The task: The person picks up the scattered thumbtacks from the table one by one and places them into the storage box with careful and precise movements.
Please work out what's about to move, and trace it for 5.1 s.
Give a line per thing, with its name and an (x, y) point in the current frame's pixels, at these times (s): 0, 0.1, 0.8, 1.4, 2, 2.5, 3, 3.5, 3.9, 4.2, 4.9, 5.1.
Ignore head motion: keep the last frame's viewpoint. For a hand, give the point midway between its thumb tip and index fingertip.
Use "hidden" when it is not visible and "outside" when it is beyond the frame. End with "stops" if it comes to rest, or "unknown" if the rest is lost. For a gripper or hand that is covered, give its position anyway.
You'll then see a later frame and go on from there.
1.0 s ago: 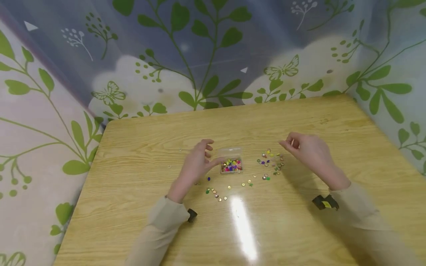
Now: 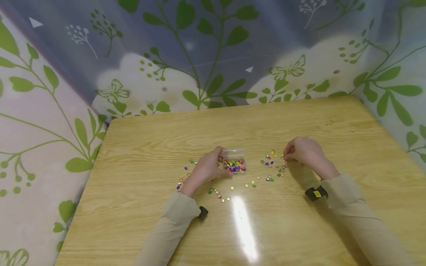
metal thumbtack: (285, 157) (285, 157) (277, 152) (246, 157) (243, 156) hidden hidden hidden hidden hidden hidden hidden
metal thumbtack: hidden hidden hidden hidden hidden (276, 151) (274, 150) (274, 150) (266, 149) (253, 152) (237, 159) hidden
right hand: (281, 156) (281, 156) (274, 152) (246, 158) (244, 155) (270, 137) (270, 149) (271, 148) (264, 148) (252, 151) (238, 160) (239, 159)

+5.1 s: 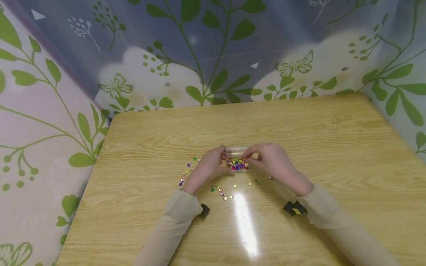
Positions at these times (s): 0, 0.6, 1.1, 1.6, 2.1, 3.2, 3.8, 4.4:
metal thumbtack: hidden (287, 155) (287, 154) (284, 152) (266, 153) hidden hidden hidden
right hand: (243, 157) (278, 142) (283, 152) (282, 151) (264, 153) (250, 153) (287, 156) (286, 155)

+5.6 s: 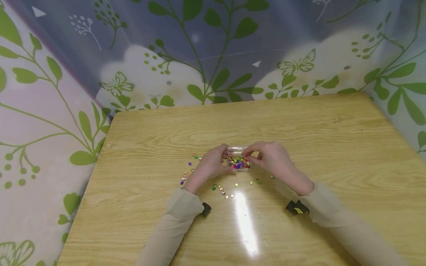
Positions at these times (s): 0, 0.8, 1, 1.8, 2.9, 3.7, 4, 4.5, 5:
metal thumbtack: (292, 161) (292, 161) (292, 161) (291, 157) (245, 154) hidden hidden hidden hidden
yellow thumbtack: (278, 150) (278, 150) (278, 150) (278, 150) (278, 150) (278, 150) (277, 148) (275, 148) (262, 152)
right hand: (243, 156) (267, 146) (281, 149) (289, 157) (244, 154) (274, 139) (273, 150) (273, 149) (261, 153)

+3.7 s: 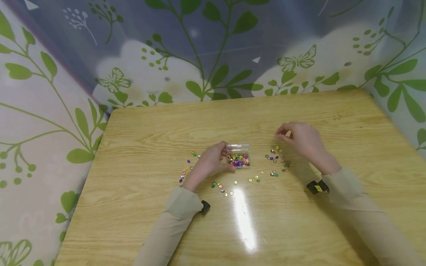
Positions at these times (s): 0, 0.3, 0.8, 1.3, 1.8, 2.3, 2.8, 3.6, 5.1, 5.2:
yellow thumbtack: (277, 147) (276, 145) (275, 146) (261, 150) (244, 154) hidden hidden hidden hidden hidden
yellow thumbtack: (280, 151) (280, 151) (280, 151) (280, 151) (280, 151) (280, 151) (280, 151) (279, 149) (244, 154) (243, 155)
right hand: (273, 137) (273, 147) (272, 147) (260, 151) (245, 154) (250, 148) (273, 136) (278, 148) (243, 155) (243, 155)

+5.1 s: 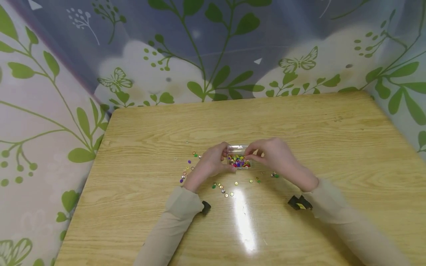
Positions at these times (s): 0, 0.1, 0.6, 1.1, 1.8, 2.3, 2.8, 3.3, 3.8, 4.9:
gold thumbtack: hidden hidden hidden (282, 150) (280, 144) (258, 152) (244, 155) hidden hidden hidden
metal thumbtack: (288, 163) (288, 163) (288, 163) (288, 163) (288, 163) hidden hidden hidden (287, 161) (254, 156)
right hand: (244, 156) (244, 156) (260, 140) (279, 149) (278, 145) (257, 152) (244, 155) (264, 148) (286, 162) (255, 155)

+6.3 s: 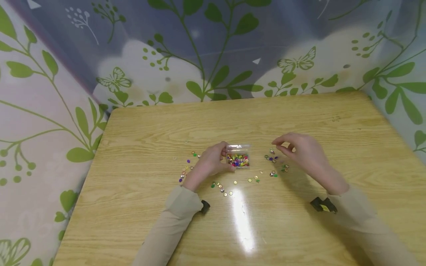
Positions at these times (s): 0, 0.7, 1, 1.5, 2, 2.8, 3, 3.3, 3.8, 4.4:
metal thumbtack: (287, 166) (286, 161) (280, 155) (261, 152) (242, 152) hidden hidden hidden hidden hidden
metal thumbtack: (286, 170) (286, 170) (286, 170) (286, 170) (286, 170) (286, 170) (286, 170) (285, 170) (282, 161) (255, 156)
right hand: (272, 146) (284, 159) (279, 154) (261, 152) (243, 153) (266, 149) (276, 156) (283, 170) (281, 160) (256, 156)

